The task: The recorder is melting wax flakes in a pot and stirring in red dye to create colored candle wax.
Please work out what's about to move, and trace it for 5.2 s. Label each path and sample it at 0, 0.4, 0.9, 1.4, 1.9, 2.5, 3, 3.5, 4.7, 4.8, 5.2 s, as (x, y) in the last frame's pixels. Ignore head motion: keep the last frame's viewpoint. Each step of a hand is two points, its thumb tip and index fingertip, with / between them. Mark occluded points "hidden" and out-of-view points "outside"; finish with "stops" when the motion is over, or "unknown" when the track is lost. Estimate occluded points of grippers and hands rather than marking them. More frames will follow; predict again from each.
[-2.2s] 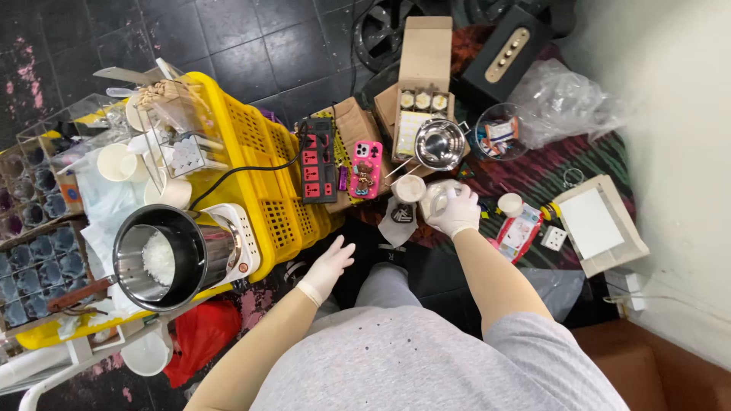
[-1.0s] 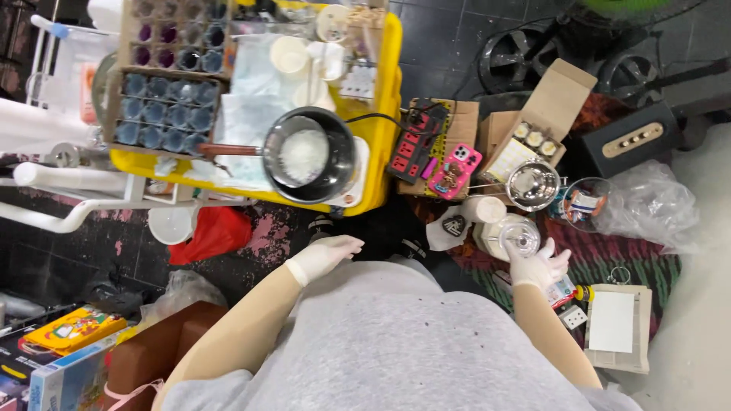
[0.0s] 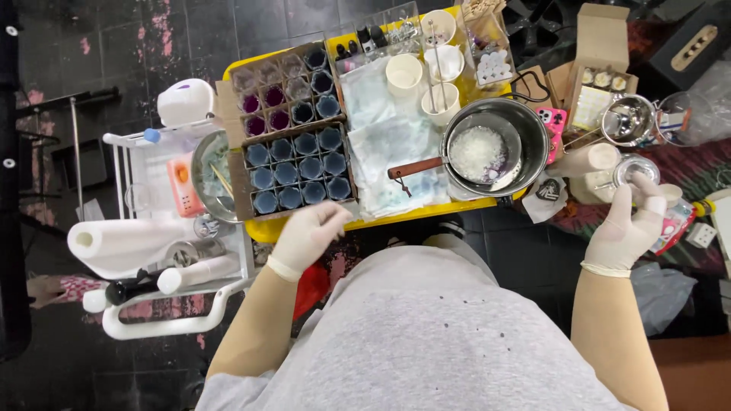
small steel melting pot with wooden handle: (480, 153) (480, 153) (480, 153) (480, 153) (480, 153) (480, 153) (480, 153) (480, 153) (432, 194) stops
thin metal stirring rod: (439, 78) (439, 78) (416, 72) (401, 68) (404, 71) (409, 50) (466, 92) (518, 163) (469, 198) (461, 212) (461, 197)
white paper cup: (441, 103) (441, 103) (414, 124) (392, 138) stops
left hand: (345, 216)/(349, 221) (387, 130)/(386, 127) (411, 109)/(404, 100) (393, 104)/(387, 89) (385, 110)/(380, 106) (392, 91)/(385, 94) (438, 154)/(436, 154) (393, 174)/(411, 169) (382, 215)/(374, 209) stops
right hand: (621, 190)/(633, 175) (593, 183)/(583, 186) (562, 193)/(550, 193) (559, 183)/(547, 185) (559, 182)/(548, 184) (564, 161)/(550, 164) (465, 76)/(451, 71) (550, 123)/(535, 127) (472, 185)/(466, 183) (471, 194)/(464, 194) (469, 183)/(462, 181)

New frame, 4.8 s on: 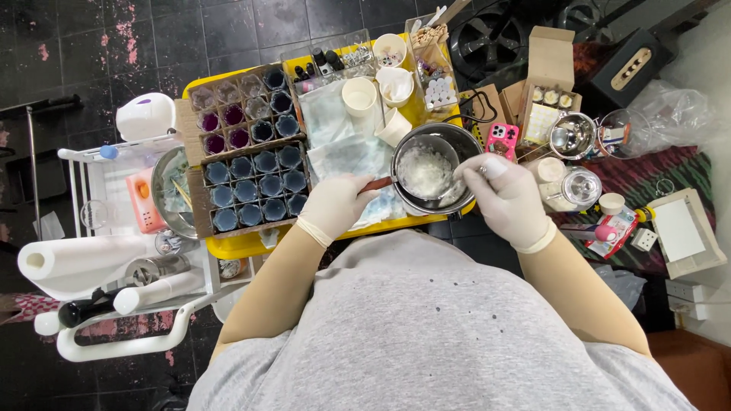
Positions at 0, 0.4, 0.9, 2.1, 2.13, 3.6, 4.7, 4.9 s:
thin metal stirring rod: (452, 183) (452, 167) (444, 161) (452, 165) (454, 172) (427, 179) (425, 178) (428, 161)
right hand: (466, 174)/(459, 173) (464, 162)/(457, 160) (455, 165)/(449, 163) (462, 165)/(457, 164) (464, 166)/(459, 166) (428, 180)/(422, 177) (425, 183)/(420, 182) (426, 157)/(422, 156)

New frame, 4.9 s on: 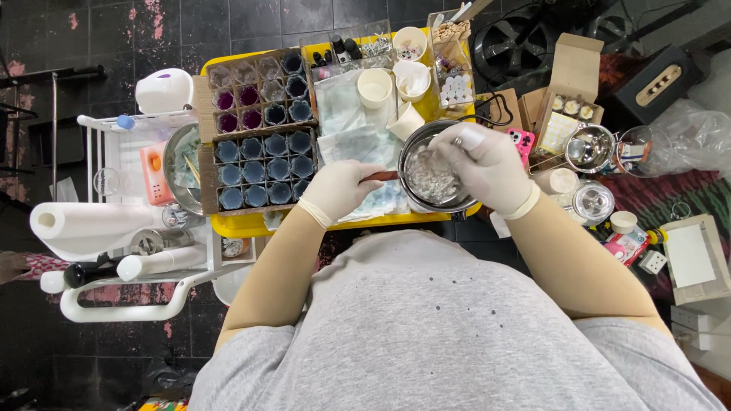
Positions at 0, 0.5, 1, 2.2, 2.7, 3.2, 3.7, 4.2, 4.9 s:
thin metal stirring rod: (440, 154) (425, 143) (457, 148) (465, 169) (469, 173) (470, 174) (472, 163) (468, 167) (464, 199)
left hand: (380, 184)/(385, 175) (379, 183)/(384, 171) (381, 183)/(385, 171) (380, 183)/(385, 170) (378, 183)/(381, 166) (378, 179)/(369, 171) (385, 179)/(376, 171) stops
right hand: (437, 150)/(434, 148) (410, 142)/(410, 138) (461, 133)/(453, 131) (468, 163)/(463, 163) (479, 169)/(474, 168) (479, 167)/(473, 166) (481, 165)/(475, 162) (478, 170)/(472, 165) (488, 189)/(479, 191)

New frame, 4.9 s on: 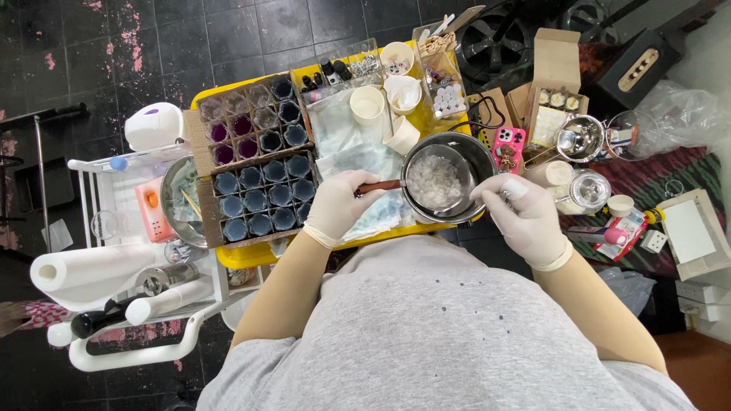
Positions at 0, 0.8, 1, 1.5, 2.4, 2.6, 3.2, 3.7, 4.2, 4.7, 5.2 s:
thin metal stirring rod: (465, 201) (465, 172) (462, 189) (467, 185) (458, 193) (472, 189) (471, 187) (468, 177) (471, 171) stops
left hand: (381, 192)/(377, 182) (382, 192)/(377, 180) (382, 192)/(377, 181) (382, 193)/(378, 180) (382, 193)/(379, 181) (383, 193)/(379, 180) (384, 194)/(378, 174) (347, 154)/(347, 143) (323, 92)/(311, 87) (314, 98)/(326, 93) (305, 73)/(306, 75)
right hand: (488, 190)/(479, 192) (479, 169)/(471, 168) (487, 177)/(476, 179) (490, 172)/(480, 175) (466, 196)/(460, 195) (488, 187)/(482, 186) (496, 183)/(485, 182) (504, 183)/(493, 184) (507, 180)/(494, 178) (507, 174)/(494, 171) (509, 172)/(496, 170)

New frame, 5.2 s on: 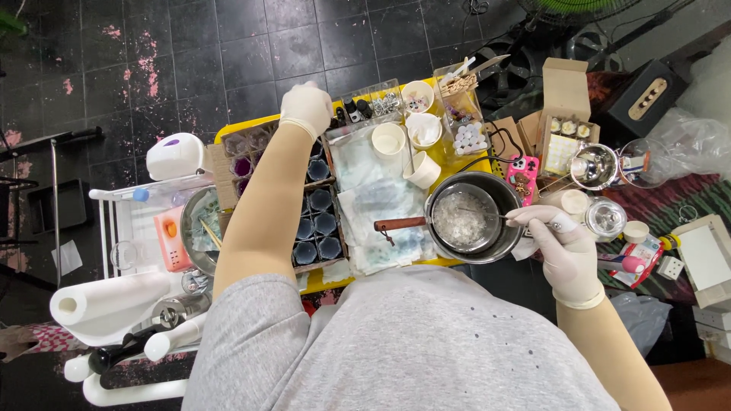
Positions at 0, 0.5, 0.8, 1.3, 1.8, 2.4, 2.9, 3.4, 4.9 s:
small red dye bottle: (341, 119) (341, 119) (341, 119) (338, 116) (356, 115) (487, 213) (497, 220) (491, 213) (494, 212)
left hand: (325, 114)/(326, 115) (322, 119)/(323, 114) (333, 125)/(333, 116) (332, 115)/(327, 111) (347, 110)/(337, 107) (472, 207)/(464, 199) (467, 216)/(490, 205) (501, 222)/(481, 201) (449, 194)/(463, 191)
right hand: (534, 223)/(520, 221) (530, 223)/(517, 220) (532, 222)/(519, 219) (532, 221)/(518, 217) (529, 217)/(513, 212) (480, 227)/(476, 200) (480, 220)/(472, 206) (480, 221)/(477, 204) (484, 220)/(478, 195)

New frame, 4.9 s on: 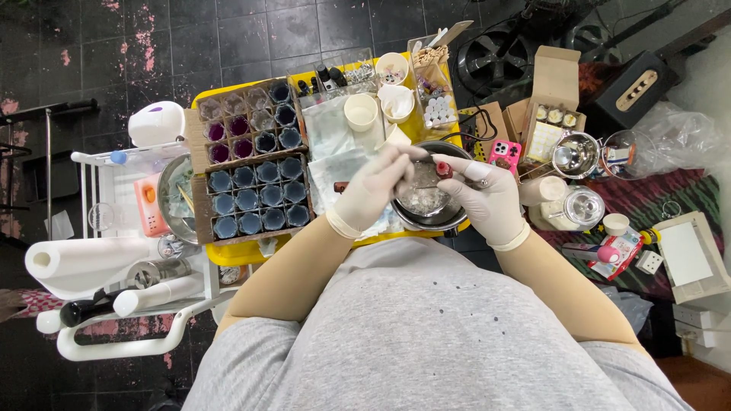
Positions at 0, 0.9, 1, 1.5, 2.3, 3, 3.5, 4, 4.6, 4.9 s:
thin metal stirring rod: (440, 185) (445, 188) (445, 188) (454, 181) (460, 180) (461, 179) (461, 179) (460, 180) (460, 181) (447, 192)
small red dye bottle: (442, 169) (409, 163) (405, 164) (410, 169) (410, 164) (409, 163) (409, 164) (409, 163) (408, 158) (414, 154)
left hand: (406, 155)/(421, 154) (412, 168)/(415, 167) (412, 171)/(410, 166) (416, 177)/(414, 167) (412, 173)/(413, 165) (413, 173)/(412, 162) (410, 172)/(411, 163) (411, 172)/(410, 161) (417, 168)/(411, 159) (402, 149)/(413, 156)
right hand: (442, 185)/(437, 160) (444, 200)/(444, 153) (446, 203)/(446, 154) (470, 191)/(465, 147) (482, 188)/(473, 150) (487, 187)/(475, 152) (487, 188)/(474, 153) (486, 188)/(472, 154) (485, 189)/(470, 155) (455, 188)/(455, 160)

